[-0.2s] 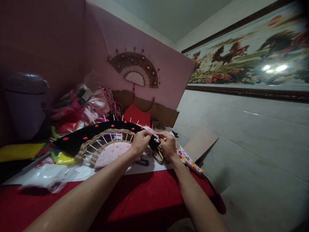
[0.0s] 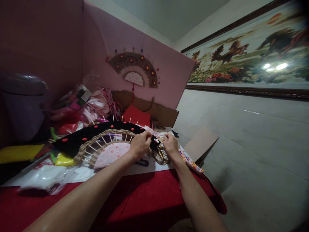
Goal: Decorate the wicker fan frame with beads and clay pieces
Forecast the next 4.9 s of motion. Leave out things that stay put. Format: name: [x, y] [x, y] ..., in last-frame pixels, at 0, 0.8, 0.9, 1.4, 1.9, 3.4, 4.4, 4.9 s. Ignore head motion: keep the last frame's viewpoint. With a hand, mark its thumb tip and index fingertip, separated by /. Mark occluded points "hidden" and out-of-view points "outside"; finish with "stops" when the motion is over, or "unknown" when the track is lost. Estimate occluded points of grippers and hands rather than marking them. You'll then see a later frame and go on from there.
left hand: [149, 137]/[152, 137] [150, 138]/[152, 135] [149, 137]/[152, 134] [149, 139]/[154, 136] [149, 141]/[153, 137] [150, 141]/[154, 136] [152, 142]/[157, 138] [145, 132]/[145, 126]
right hand: [164, 136]/[161, 136] [160, 135]/[161, 137] [159, 137]/[161, 137] [158, 136]/[159, 136] [155, 140]/[156, 135] [155, 143]/[155, 134] [157, 145]/[155, 135] [154, 143]/[156, 138]

